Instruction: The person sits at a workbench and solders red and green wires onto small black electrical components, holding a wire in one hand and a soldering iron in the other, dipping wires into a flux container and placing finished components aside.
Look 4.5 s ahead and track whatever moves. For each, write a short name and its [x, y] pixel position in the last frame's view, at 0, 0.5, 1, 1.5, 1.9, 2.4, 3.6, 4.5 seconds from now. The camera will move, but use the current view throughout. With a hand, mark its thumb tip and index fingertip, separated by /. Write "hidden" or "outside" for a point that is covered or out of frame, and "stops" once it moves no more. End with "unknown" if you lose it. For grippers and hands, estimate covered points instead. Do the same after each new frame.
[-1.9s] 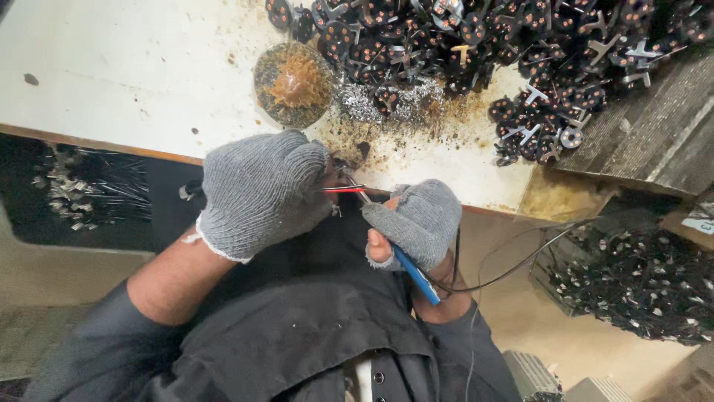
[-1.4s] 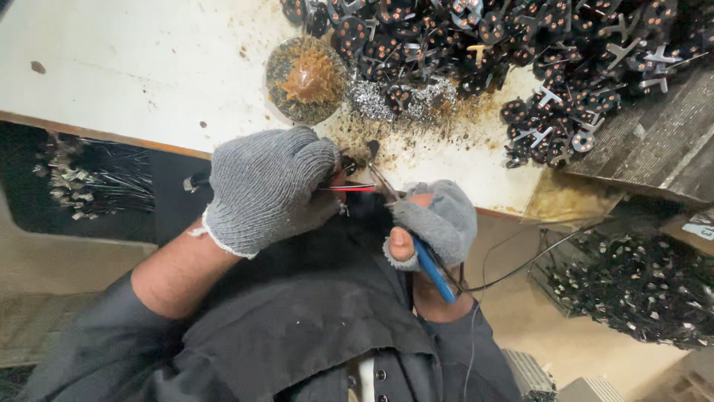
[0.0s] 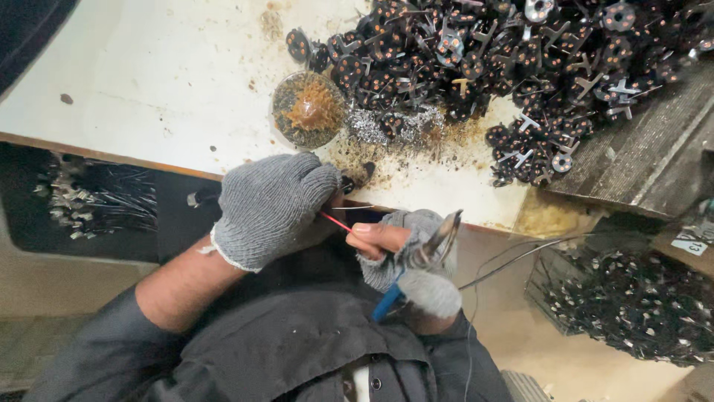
blue-handled soldering iron: [411, 274] [428, 210] [429, 211] [425, 214] [423, 216] [419, 224] [415, 202] [427, 226]
black cable with red and green wires: [328, 216] [344, 204] [345, 204] [341, 208] [343, 209] [336, 219] [240, 115] [347, 224]
round black component with metal bracket: [347, 183] [351, 175] [352, 166] [352, 170] [351, 170] [331, 172] [258, 66] [363, 211]
left hand: [337, 205]/[324, 193] [343, 222]/[340, 206] [344, 214]/[333, 202] [345, 221]/[335, 208] [330, 233]/[326, 207] [335, 214]/[315, 209] [272, 129]/[248, 131] [345, 275]/[332, 252]
right hand: [362, 231]/[362, 219] [366, 213]/[424, 177] [364, 210]/[422, 183] [363, 215]/[417, 186] [363, 221]/[426, 193] [365, 219]/[410, 201] [368, 188]/[406, 177] [361, 217]/[378, 200]

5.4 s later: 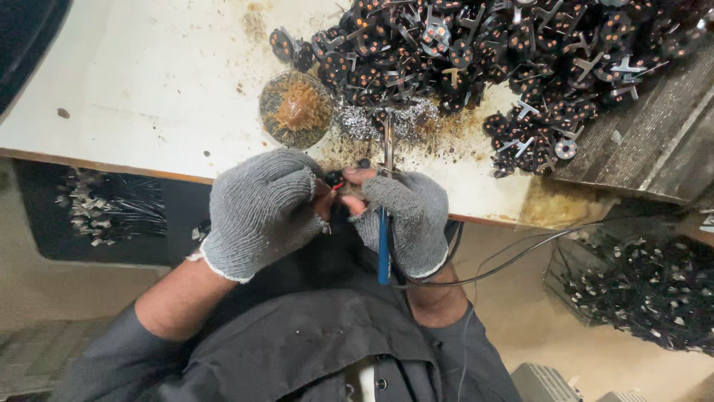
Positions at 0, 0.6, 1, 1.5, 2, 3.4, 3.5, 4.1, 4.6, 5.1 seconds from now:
blue-handled soldering iron: [386, 205] [384, 206] [383, 207] [394, 252] [382, 251] [389, 252] [392, 252] [401, 250] [403, 250] [407, 251]
right hand: [342, 197]/[349, 174] [339, 196]/[346, 174] [342, 198]/[348, 176] [361, 250]/[366, 223] [358, 239]/[356, 227] [367, 239]/[367, 223] [369, 237]/[369, 221] [379, 239]/[383, 224] stops

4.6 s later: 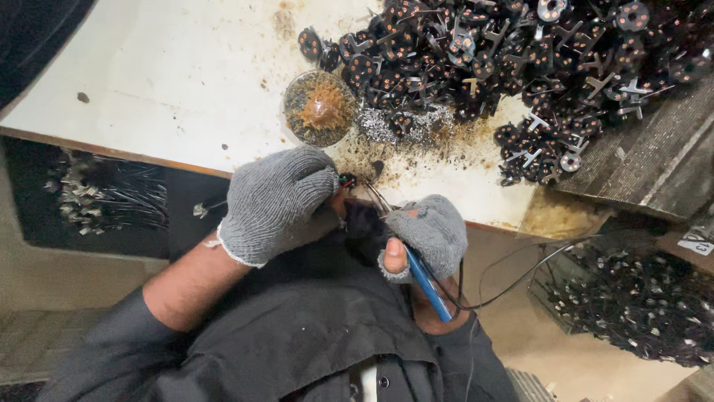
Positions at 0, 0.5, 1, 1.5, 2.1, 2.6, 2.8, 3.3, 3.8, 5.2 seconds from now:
blue-handled soldering iron: [408, 252] [412, 253] [429, 230] [405, 216] [419, 206] [401, 204] [436, 202] [437, 203] [418, 204] [437, 193]
black cable with red and green wires: [340, 184] [341, 184] [338, 185] [335, 181] [336, 180] [335, 177] [337, 181] [334, 186] [321, 198] hidden
round black component with metal bracket: [347, 180] [348, 181] [343, 181] [340, 178] [341, 174] [344, 179] [345, 179] [345, 181] [361, 200] hidden
left hand: [339, 203]/[330, 191] [339, 200]/[329, 192] [335, 204]/[329, 188] [328, 199]/[318, 189] [332, 199]/[319, 189] [332, 197]/[323, 187] [336, 198]/[324, 187] [337, 195]/[325, 188] [318, 216]/[317, 180] outside/[473, 380]
right hand: [386, 237]/[390, 221] [388, 237]/[392, 221] [405, 230]/[423, 199] [362, 208]/[377, 195] [385, 174]/[408, 164] [357, 188]/[361, 174] [379, 185]/[435, 174] [376, 195]/[435, 176] [350, 215]/[413, 178] [393, 187]/[402, 175]

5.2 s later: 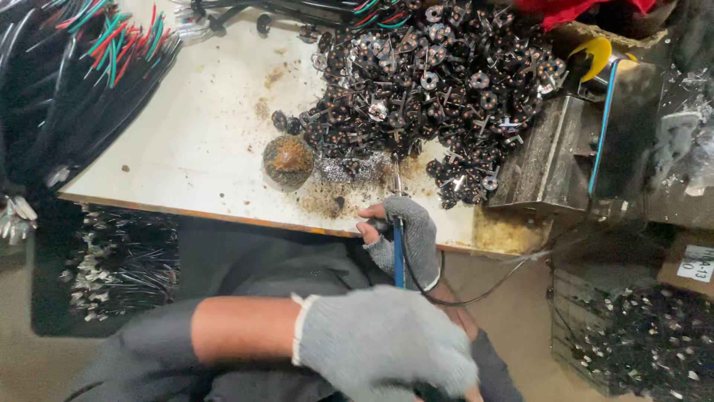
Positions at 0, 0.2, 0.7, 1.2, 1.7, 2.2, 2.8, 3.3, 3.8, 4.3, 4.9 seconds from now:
blue-handled soldering iron: [398, 226] [394, 225] [377, 189] [379, 233] [383, 228] [375, 246] [410, 221] [369, 264] [364, 268] stops
left hand: outside/[440, 374] [337, 294]/[338, 273] [327, 265]/[320, 250] [333, 239]/[323, 223] [313, 239]/[315, 229] [310, 244]/[320, 229] [331, 238]/[329, 229] [317, 224]/[311, 212] [321, 222]/[320, 210] [319, 227]/[326, 215] [318, 225]/[328, 211]
right hand: [362, 225]/[367, 214] [357, 215]/[377, 201] [352, 176]/[377, 157] [338, 229]/[357, 221] [332, 229]/[343, 225] [347, 234]/[348, 219] [374, 207]/[402, 195] [343, 260]/[347, 247] [339, 269]/[345, 272] [338, 273]/[361, 276] [343, 264]/[342, 273]

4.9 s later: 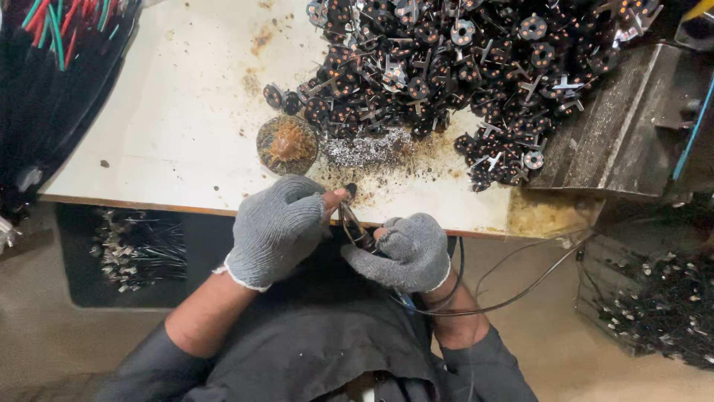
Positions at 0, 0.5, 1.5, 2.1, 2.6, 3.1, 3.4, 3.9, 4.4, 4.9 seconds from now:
blue-handled soldering iron: [379, 259] [395, 263] [398, 264] [375, 244] [433, 219] [400, 214] [390, 222] stops
round black component with copper contacts: [344, 200] [341, 206] [343, 201] [328, 228] [350, 201] [352, 202] [347, 202] [346, 195] stops
round container of amber flux: [288, 145] [288, 145] [288, 145] [288, 145] [288, 145] [292, 147] [299, 142] [314, 151] [315, 153] [317, 140]
left hand: [329, 210]/[340, 195] [333, 215]/[330, 211] [332, 210]/[333, 199] [316, 235]/[314, 229] [337, 228]/[346, 219] [273, 176]/[239, 162] [278, 170]/[245, 157] [299, 184]/[261, 181] [308, 188]/[270, 155] [316, 177]/[271, 147]
right hand: [359, 251]/[358, 262] [370, 259]/[375, 248] [369, 258]/[371, 253] [346, 227]/[345, 214] [390, 201]/[429, 200] [351, 210]/[374, 202] [348, 215]/[363, 206] [350, 203]/[363, 194] stops

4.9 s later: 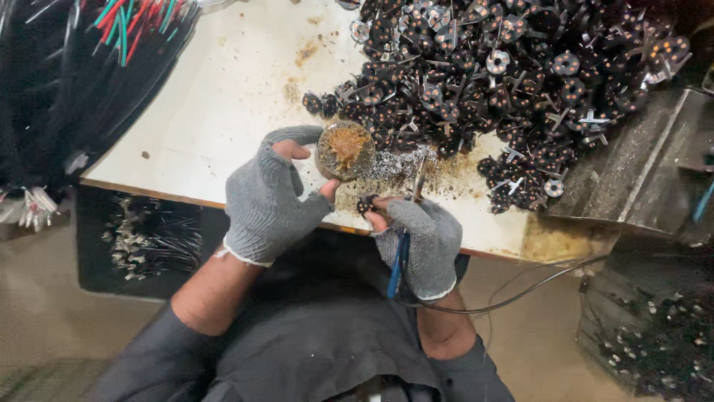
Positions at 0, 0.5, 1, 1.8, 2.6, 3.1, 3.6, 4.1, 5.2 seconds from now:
blue-handled soldering iron: [406, 232] [411, 232] [407, 230] [427, 258] [431, 244] [429, 239] [417, 241] [424, 244] [402, 230]
black cable with red and green wires: hidden hidden [167, 136] [366, 248] [350, 258] [345, 244] [343, 243] [347, 245] [296, 161]
left hand: [338, 185]/[300, 153] [38, 99]/outside [163, 168]/[165, 168] [360, 264]/[355, 246] [359, 277]/[356, 246] [356, 253]/[349, 241] [351, 259]/[347, 244] [352, 252]/[349, 240] [320, 167]/[304, 168]
right hand: [367, 214]/[385, 205] [371, 215]/[386, 207] [368, 216]/[382, 204] [368, 253]/[412, 233] [375, 259]/[426, 226] [372, 249]/[392, 235] [368, 244]/[406, 222] [373, 240]/[418, 226] [360, 218]/[378, 201]

